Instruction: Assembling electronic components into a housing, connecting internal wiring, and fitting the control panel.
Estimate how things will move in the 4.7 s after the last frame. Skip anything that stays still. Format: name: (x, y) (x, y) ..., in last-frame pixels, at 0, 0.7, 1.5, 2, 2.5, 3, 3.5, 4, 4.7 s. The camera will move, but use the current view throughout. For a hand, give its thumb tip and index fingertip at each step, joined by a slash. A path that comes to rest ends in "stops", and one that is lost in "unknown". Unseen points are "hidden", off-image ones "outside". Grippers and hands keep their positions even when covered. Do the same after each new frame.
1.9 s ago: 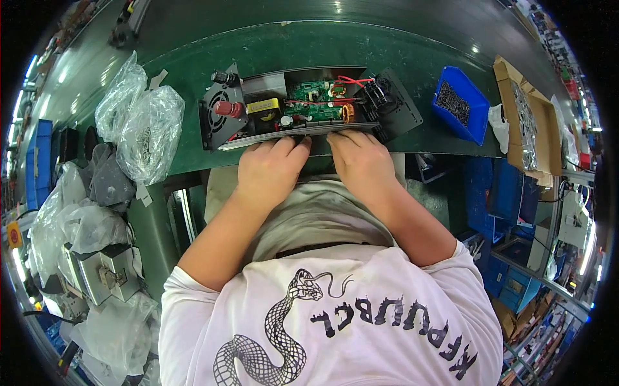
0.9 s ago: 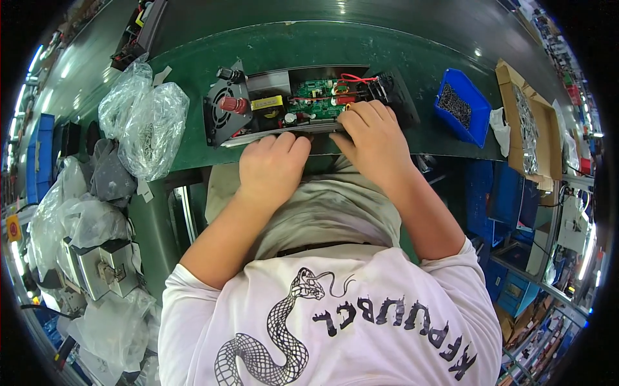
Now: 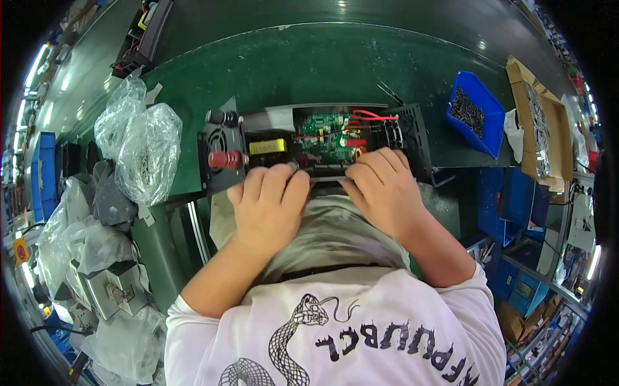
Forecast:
open black inverter housing with circuit board: (314, 143) (309, 144) (290, 111) (298, 112) (298, 112) (298, 112) (298, 112) (292, 111) (284, 112)
left hand: (299, 188)/(303, 174) (315, 189)/(319, 169) (337, 194)/(335, 181) (164, 167)/(162, 164) (149, 171)/(148, 168) (275, 202)/(283, 202) (257, 191)/(261, 191) (249, 195)/(240, 201) (250, 196)/(242, 201)
right hand: (345, 185)/(350, 175) (349, 182)/(343, 167) (351, 138)/(339, 120) (343, 194)/(331, 185) (339, 197)/(328, 194) (289, 214)/(279, 206) (289, 163)/(290, 159) (288, 158)/(285, 154) (288, 151)/(286, 145)

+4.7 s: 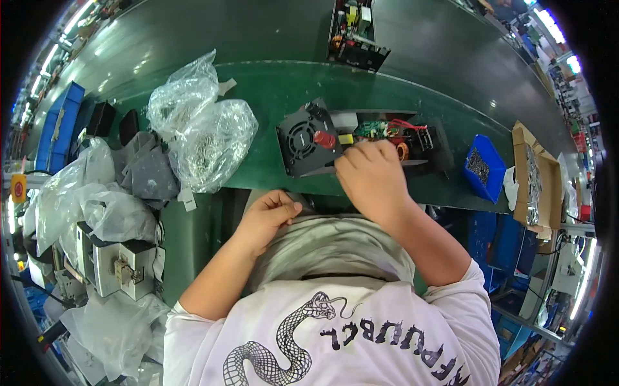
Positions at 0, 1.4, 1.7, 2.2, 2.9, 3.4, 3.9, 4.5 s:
open black inverter housing with circuit board: (363, 141) (352, 131) (355, 92) (351, 12) outside stops
open black inverter housing with circuit board: (355, 37) (389, 22) (416, 25) (512, 87) (360, 164) (349, 189) (351, 183) (350, 183)
left hand: (298, 206)/(289, 209) (354, 168)/(361, 154) (351, 126)/(351, 116) (345, 29)/(349, 15) (255, 128)/(300, 132) (257, 169)/(278, 168) (294, 244)/(270, 166) (306, 247)/(276, 163)
right hand: (344, 174)/(345, 168) (369, 39)/(373, 39) (404, 29)/(416, 32) (512, 137)/(526, 149) (391, 203)/(405, 195) (365, 217)/(381, 209) (363, 220)/(382, 196) (364, 222)/(374, 197)

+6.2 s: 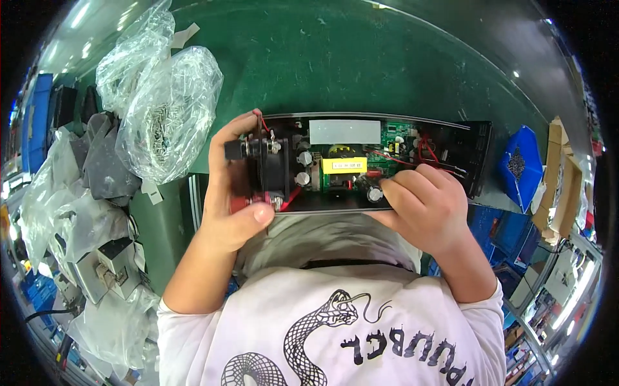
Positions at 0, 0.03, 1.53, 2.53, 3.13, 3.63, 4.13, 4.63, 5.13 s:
open black inverter housing with circuit board: (360, 162) (361, 159) (355, 122) (355, 122) (351, 125) (350, 122) (351, 124) (351, 123) (351, 131)
left hand: (271, 210)/(247, 111) (273, 204)/(248, 107) (360, 205)/(373, 206) (350, 199)/(351, 189) (356, 172)/(350, 166) (359, 170)/(349, 168) (356, 178)/(342, 184) (355, 163)/(371, 155) (360, 175)/(370, 167)
right hand: (373, 214)/(386, 186) (372, 211)/(385, 184) (488, 166)/(489, 166) (379, 207)/(391, 207) (398, 196)/(398, 187) (388, 184)/(390, 178) (386, 177)/(387, 176) (388, 173)/(391, 178) (388, 178)/(391, 172)

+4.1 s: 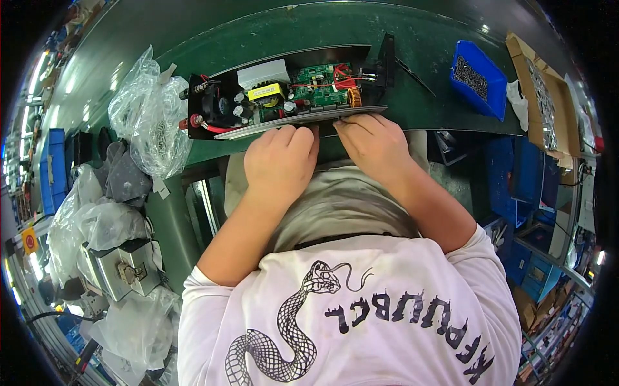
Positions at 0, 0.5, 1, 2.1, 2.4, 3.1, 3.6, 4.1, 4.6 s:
open black inverter housing with circuit board: (287, 93) (286, 92) (289, 98) (291, 111) stops
left hand: (312, 136)/(299, 142) (307, 124)/(308, 108) (311, 131)/(310, 117) (309, 154)/(312, 134) (314, 143)/(316, 117) (315, 139)/(318, 133) (309, 150)/(312, 133) (154, 161)/(149, 153) (168, 148)/(165, 145)
right hand: (342, 131)/(341, 128) (342, 126)/(344, 129) (346, 132)/(342, 123) (363, 151)/(369, 151) (355, 136)/(347, 120) (348, 128)/(352, 132) (362, 133)/(355, 116) (425, 103)/(431, 120) (421, 102)/(424, 118)

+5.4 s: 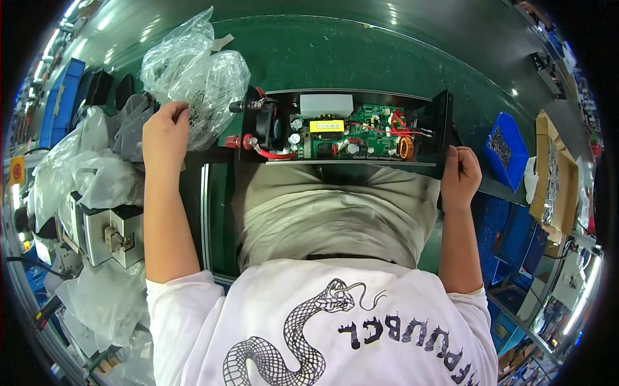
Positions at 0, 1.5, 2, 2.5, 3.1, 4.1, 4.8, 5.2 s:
open black inverter housing with circuit board: (345, 127) (345, 127) (343, 131) (348, 132) (349, 130) (346, 129) (345, 115) (345, 113)
black metal tweezers: (458, 136) (458, 136) (458, 136) (458, 136) (458, 136) (452, 123) (371, 167) (373, 165)
left hand: (185, 110)/(183, 106) (311, 209)/(301, 207) (310, 204)/(306, 203) (315, 178)/(318, 161) (306, 182)/(309, 166) (310, 165)/(314, 164) (338, 172)/(339, 164) (335, 179)/(337, 171)
right hand: (451, 147)/(450, 159) (327, 198)/(329, 193) (328, 171)/(329, 172) (326, 180)/(329, 179) (324, 170)/(332, 176) (453, 129)/(456, 118) (401, 180)/(392, 167) (401, 179)/(392, 169)

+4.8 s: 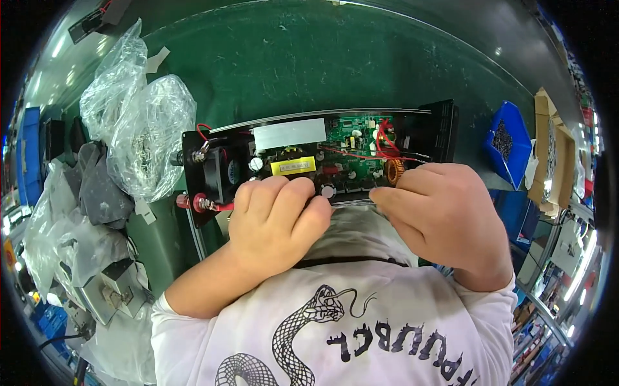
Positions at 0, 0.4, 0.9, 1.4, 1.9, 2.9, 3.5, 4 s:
black metal tweezers: (356, 201) (359, 191) (370, 193) (384, 184) (390, 189) (392, 189) (387, 188) (379, 191)
left hand: (318, 203)/(318, 200) (315, 211)/(317, 207) (315, 212)/(317, 204) (315, 211)/(317, 202) (320, 199)/(312, 209) (319, 199)/(312, 209) (317, 200)/(311, 209) (318, 200)/(309, 213)
right hand: (393, 209)/(382, 198) (392, 202)/(382, 194) (408, 201)/(398, 190) (416, 197)/(408, 186) (423, 197)/(419, 187) (423, 204)/(414, 188) (418, 204)/(408, 191) (405, 217)/(399, 201)

